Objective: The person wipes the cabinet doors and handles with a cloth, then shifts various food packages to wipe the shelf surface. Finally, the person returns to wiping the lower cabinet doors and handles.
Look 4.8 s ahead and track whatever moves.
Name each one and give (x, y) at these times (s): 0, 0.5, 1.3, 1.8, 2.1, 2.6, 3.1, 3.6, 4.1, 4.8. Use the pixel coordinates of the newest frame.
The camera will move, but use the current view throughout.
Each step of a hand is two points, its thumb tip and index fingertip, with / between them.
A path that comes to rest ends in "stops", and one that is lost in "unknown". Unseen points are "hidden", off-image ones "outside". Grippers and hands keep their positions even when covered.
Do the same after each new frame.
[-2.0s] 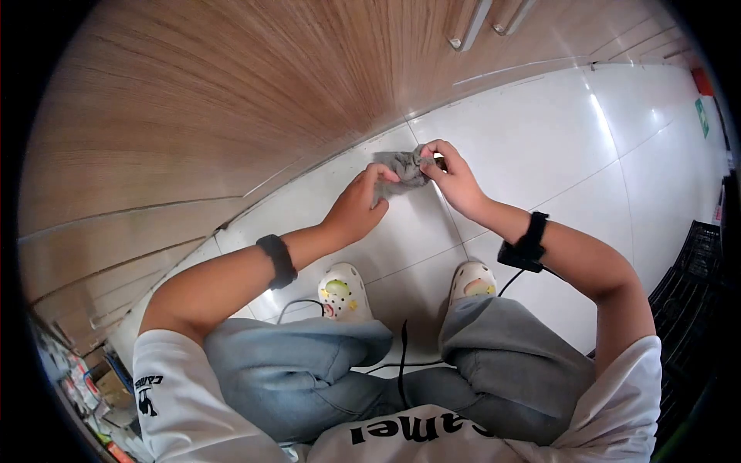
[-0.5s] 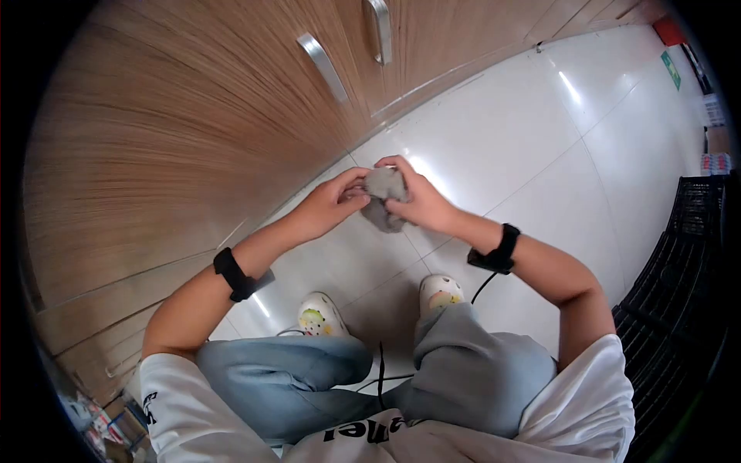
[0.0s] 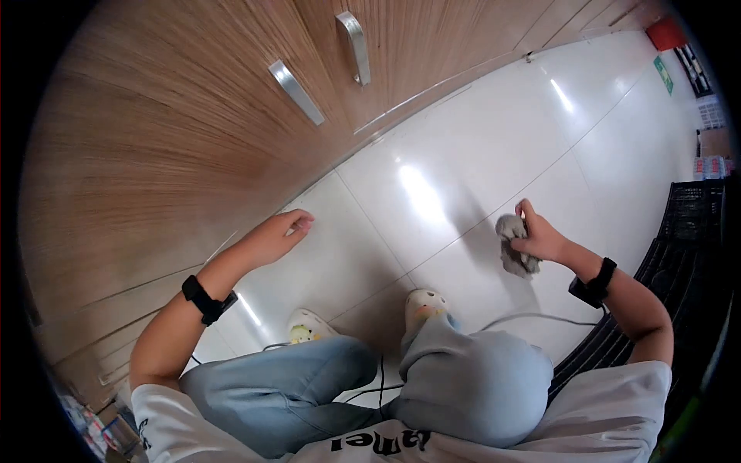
gray cleaning cloth: (516, 245) (532, 213) (467, 65) (439, 21) (359, 26) (375, 104) (378, 37) (398, 11) (420, 39) (390, 97)
left hand: (309, 227)/(311, 219) (313, 230)/(319, 210) (368, 158)/(399, 113) (337, 124)/(362, 81) (318, 133)/(361, 96) (321, 136)/(355, 99) (326, 142)/(363, 107) (328, 141)/(373, 113) (330, 138)/(375, 107) (327, 136)/(382, 98)
right hand: (512, 239)/(515, 217) (542, 235)/(530, 195) (500, 90)/(460, 46) (451, 46)/(413, 6) (384, 50)/(326, 5) (404, 110)/(372, 81) (389, 57)/(343, 14) (414, 29)/outside (417, 52)/(394, 10) (406, 120)/(368, 96)

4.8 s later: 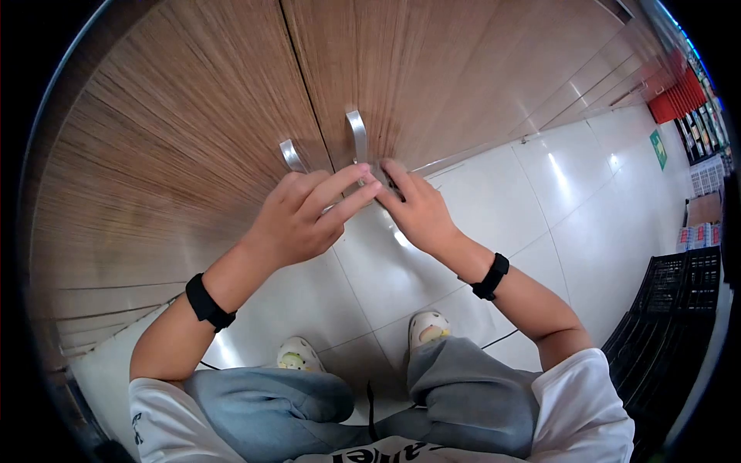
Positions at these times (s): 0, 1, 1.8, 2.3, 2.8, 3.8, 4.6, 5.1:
gray cleaning cloth: (382, 177) (373, 189) (373, 176) (360, 153) (374, 189) (374, 174) (394, 164) (381, 169)
left hand: (324, 204)/(373, 188) (365, 241)/(400, 212) (365, 247)/(396, 207) (363, 229)/(382, 186) (356, 251)/(382, 214) (355, 248)/(360, 197) (372, 244)/(375, 186) (368, 236)/(369, 185)
right hand: (392, 198)/(364, 174) (390, 205)/(372, 175) (387, 197)/(370, 172) (375, 179)/(342, 148) (383, 211)/(366, 180) (375, 188)/(377, 168) (392, 177)/(384, 168) (385, 169)/(386, 158)

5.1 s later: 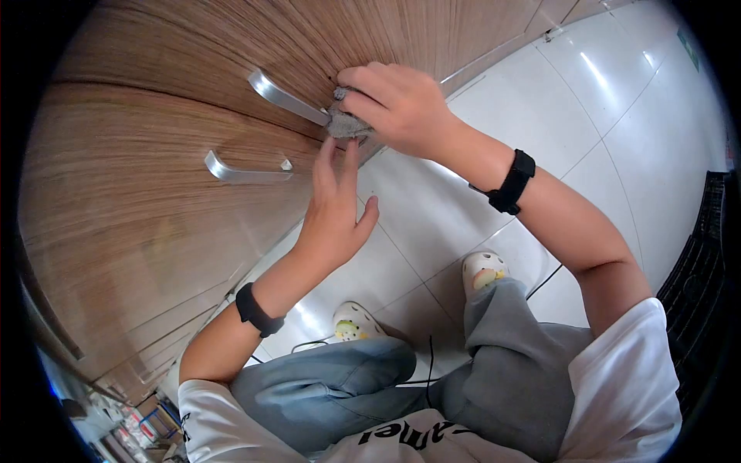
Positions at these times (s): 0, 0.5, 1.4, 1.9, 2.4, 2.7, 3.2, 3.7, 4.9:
gray cleaning cloth: (353, 116) (349, 115) (348, 119) (338, 109) (349, 125) (350, 124) (342, 15) (371, 83) (363, 90)
left hand: (371, 195)/(351, 137) (370, 194)/(342, 134) (371, 197)/(344, 135) (372, 192)/(340, 130) (371, 201)/(353, 143) (373, 202)/(358, 141) (387, 185)/(389, 115) (391, 204)/(395, 155) (408, 158)/(380, 115)
right hand: (361, 114)/(354, 101) (356, 115)/(352, 105) (357, 112)/(348, 104) (345, 108)/(338, 94) (353, 119)/(347, 106) (355, 121)/(352, 108) (344, 41)/(293, 15) (366, 112)/(331, 92) (367, 118)/(337, 92)

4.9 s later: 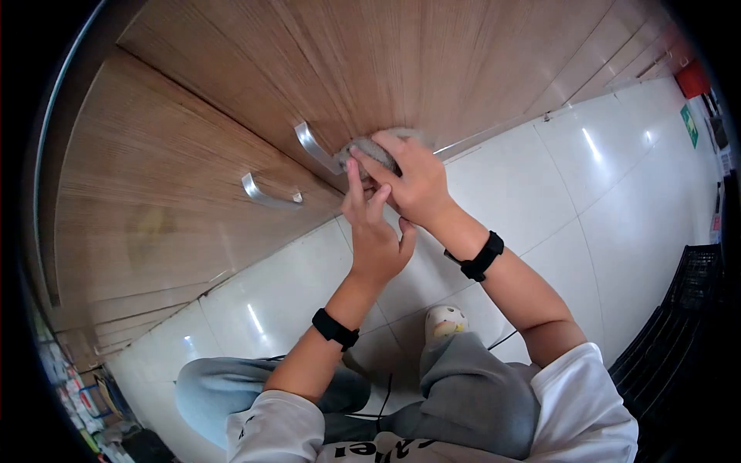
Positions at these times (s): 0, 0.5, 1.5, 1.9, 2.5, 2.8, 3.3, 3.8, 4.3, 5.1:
gray cleaning cloth: (375, 153) (381, 154) (370, 147) (381, 161) outside (319, 96) (197, 16) outside outside outside
left hand: (397, 214)/(384, 179) (401, 213)/(388, 176) (400, 202)/(376, 167) (408, 214)/(391, 175) (327, 154)/(375, 77) (350, 193)/(397, 145) (341, 141)/(425, 81) (429, 84)/(514, 25) (359, 90)/(451, 16) (318, 103)/(381, 8)
right hand: (373, 175)/(355, 150) (375, 169)/(366, 151) (363, 162)/(351, 145) (378, 171)/(369, 156) (219, 41)/outside (290, 124)/(290, 100) (200, 37)/(154, 16) outside (408, 9)/outside unknown

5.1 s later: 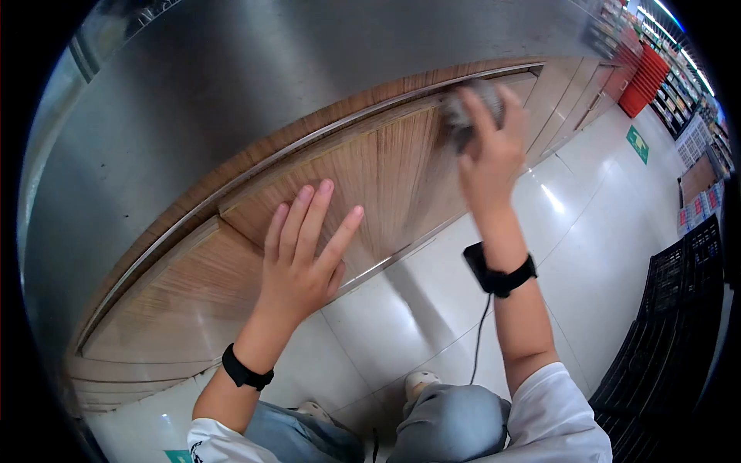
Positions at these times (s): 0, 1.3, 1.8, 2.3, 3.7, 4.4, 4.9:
gray cleaning cloth: (475, 112) (479, 99) (489, 97) (468, 100) (543, 85) (368, 214) (424, 150)
left hand: (323, 249)/(354, 208) (455, 180)/(460, 115) (463, 164)/(461, 117) (452, 182)/(447, 123) (470, 210)/(486, 169) (368, 266)/(384, 238) (419, 225)/(449, 187)
right hand: (474, 129)/(463, 92) (471, 117)/(466, 91) (475, 113)/(472, 89) (451, 114)/(449, 94) (548, 92)/(537, 70) (353, 235)/(342, 200) (402, 163)/(389, 140)

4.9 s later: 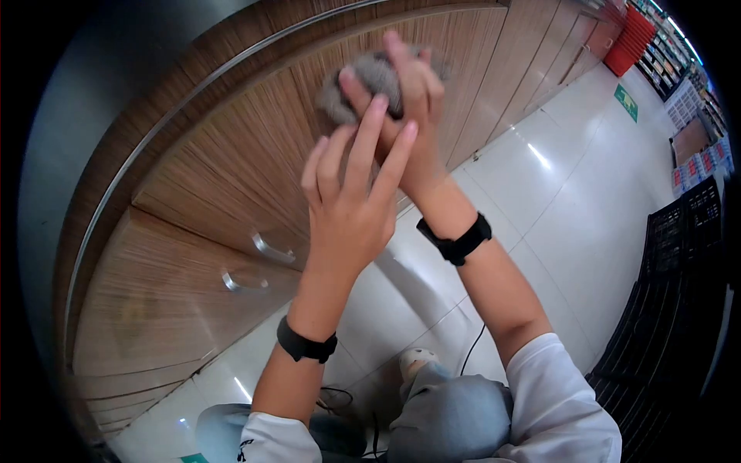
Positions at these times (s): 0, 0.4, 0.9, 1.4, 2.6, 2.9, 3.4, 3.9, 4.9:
gray cleaning cloth: (370, 88) (360, 161) (358, 198) (320, 212) (310, 240) (316, 241) (315, 244) (322, 247) (332, 257)
left hand: (378, 184)/(408, 130) (364, 213)/(384, 188) (371, 246)/(388, 219) (351, 251)/(319, 227) (350, 256)/(318, 239) (353, 261)/(320, 245) (351, 263)/(320, 245) (363, 271)/(327, 248) (363, 281)/(340, 259)
right hand: (347, 109)/(320, 80) (342, 186)/(336, 162) (356, 210)/(346, 202) (316, 234)/(289, 229) (315, 251)/(293, 242) (318, 256)/(299, 242) (319, 259)/(305, 242) (327, 261)/(309, 246) (343, 270)/(323, 255)

